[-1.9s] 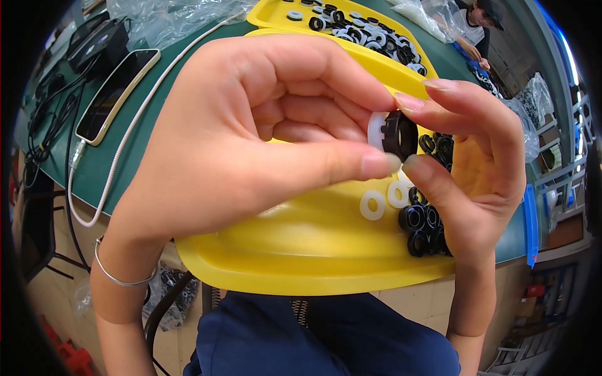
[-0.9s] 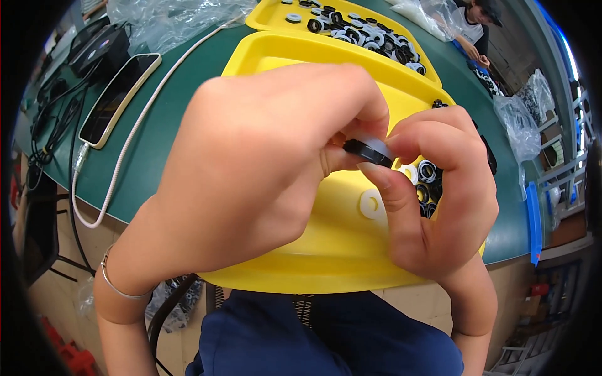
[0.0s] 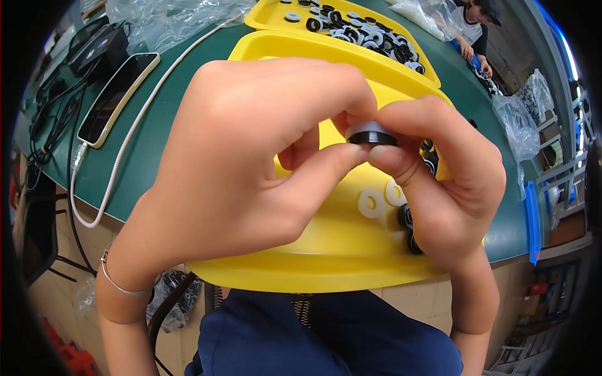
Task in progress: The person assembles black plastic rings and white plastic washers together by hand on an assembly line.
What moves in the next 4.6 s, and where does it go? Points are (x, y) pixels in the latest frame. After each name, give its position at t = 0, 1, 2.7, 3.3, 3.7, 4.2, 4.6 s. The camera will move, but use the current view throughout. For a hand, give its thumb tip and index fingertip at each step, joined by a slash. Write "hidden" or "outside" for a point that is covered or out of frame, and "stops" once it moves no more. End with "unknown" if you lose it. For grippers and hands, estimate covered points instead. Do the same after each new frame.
black plastic ring: hidden (323, 92) (368, 78) (351, 98) (360, 105) (371, 104) (363, 103)
white plastic washer: (372, 203) (372, 203) (347, 68) (324, 91) (338, 89) (360, 91) (356, 91)
left hand: (317, 146)/(345, 121) (349, 213)/(354, 144) (320, 68)/(352, 36) (333, 48)/(351, 65) (324, 58)/(351, 77) (340, 125)/(368, 92) (327, 125)/(355, 91)
right hand: (374, 155)/(381, 119) (425, 69)/(419, 63) (366, 112)/(370, 54) (371, 117)/(399, 29) (371, 112)/(371, 52) (368, 110)/(369, 70) (367, 105)/(372, 83)

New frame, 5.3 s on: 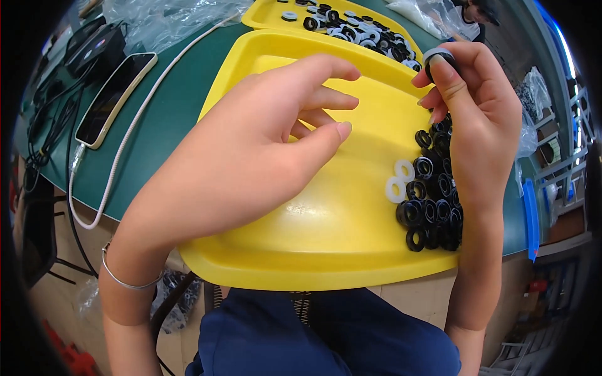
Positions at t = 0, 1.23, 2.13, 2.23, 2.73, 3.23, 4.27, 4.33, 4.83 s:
black plastic ring: hidden (408, 124) (486, 167) (473, 167) (460, 163) (422, 153) (428, 72) (437, 39) hidden
white plastic washer: (396, 190) (387, 186) (448, 168) (446, 163) (460, 160) (430, 146) (426, 64) (437, 32) hidden
black plastic ring: hidden hidden hidden hidden hidden hidden (421, 221) (421, 221) (383, 207)
left hand: (338, 127)/(349, 77) (385, 193)/(389, 172) (418, 193)/(421, 165) (421, 184)/(422, 148) (409, 185)/(442, 137) (401, 176)/(410, 142) (380, 182)/(396, 138) (397, 221)/(412, 174) (378, 232)/(374, 203)
right hand: (436, 62)/(428, 56) (408, 124)/(415, 110) (495, 171)/(489, 140) (480, 167)/(475, 142) (461, 164)/(471, 133) (419, 159)/(435, 136) (434, 79)/(421, 71) (441, 54)/(428, 43) (403, 165)/(406, 144)

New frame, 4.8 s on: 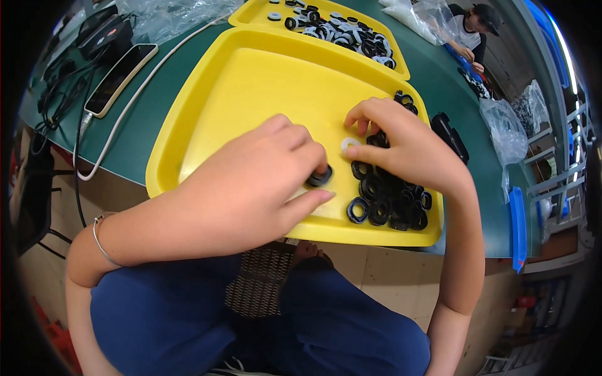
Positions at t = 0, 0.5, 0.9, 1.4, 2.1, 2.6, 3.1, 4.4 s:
black plastic ring: (319, 175) (312, 140) (323, 118) (331, 113) (344, 125) (342, 126) (343, 113) (343, 130)
white plastic washer: (350, 146) (342, 113) (335, 95) (325, 115) (407, 107) (363, 121) (318, 121) (312, 140)
left hand: (315, 199)/(314, 173) (300, 158)/(319, 128) (321, 146)/(321, 91) (322, 148)/(323, 87) (327, 164)/(340, 97) (321, 163)/(339, 90) (326, 158)/(341, 96) (311, 148)/(333, 117)
right hand: (354, 146)/(359, 128) (359, 116)/(359, 107) (371, 118)/(370, 95) (358, 134)/(369, 94) (437, 102)/(415, 63) (409, 104)/(372, 92) (371, 110)/(363, 96) (327, 146)/(360, 123)

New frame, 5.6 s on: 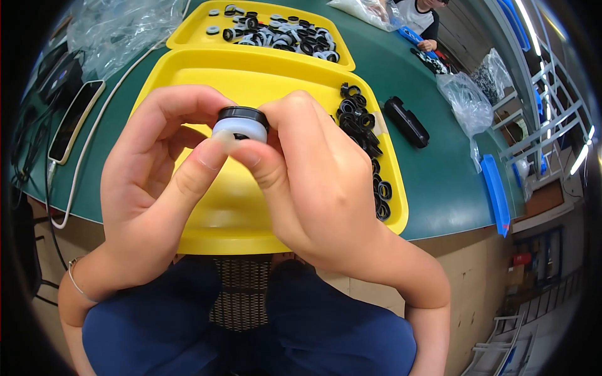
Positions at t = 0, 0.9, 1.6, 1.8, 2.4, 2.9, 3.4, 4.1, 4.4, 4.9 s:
black plastic ring: (242, 117) (249, 185) (246, 140) (252, 158) (465, 80) (515, 226) (430, 134) (503, 317) (491, 317) (361, 50)
white plastic washer: (240, 131) (230, 190) (258, 151) (257, 159) (472, 80) (521, 228) (441, 130) (505, 319) (491, 320) (364, 50)
left hand: (218, 149)/(218, 106) (246, 200)/(249, 161) (240, 181)/(242, 172) (234, 163)/(244, 187) (244, 346)/(340, 282) unknown
right hand: (235, 155)/(265, 134) (249, 215)/(267, 172) (268, 167)/(261, 143) (268, 153)/(255, 165) (484, 90)/(453, 96) (529, 225)/(510, 228) (459, 128)/(425, 145) (508, 319)/(501, 315) (497, 320)/(491, 310) (366, 52)/(365, 45)

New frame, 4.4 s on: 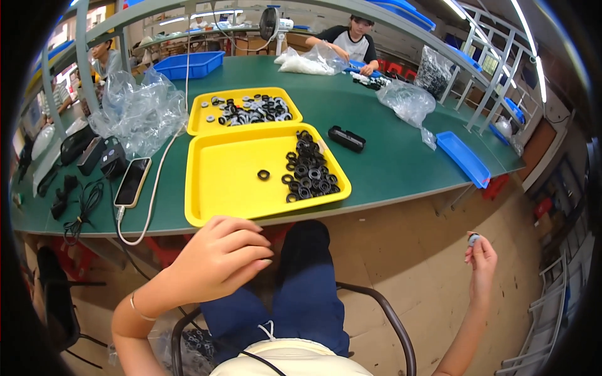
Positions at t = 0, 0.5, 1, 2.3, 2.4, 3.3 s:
black plastic ring: (472, 238) (297, 108) hidden hidden hidden hidden
white plastic washer: (474, 241) (299, 108) hidden hidden hidden hidden
clear bag of white washers: (309, 62) (309, 62) (309, 62) (309, 62) (321, 111) (318, 106)
left hand: (261, 264)/(265, 255) (176, 205)/(174, 187) (196, 197)/(182, 173) (142, 178)/(147, 168) (152, 149)/(160, 138) (193, 173)/(195, 164)
right hand: (478, 237)/(470, 233) (300, 109)/(299, 104) (321, 124)/(317, 128) (351, 95)/(347, 95) (329, 102)/(335, 95) (300, 114)/(310, 100)

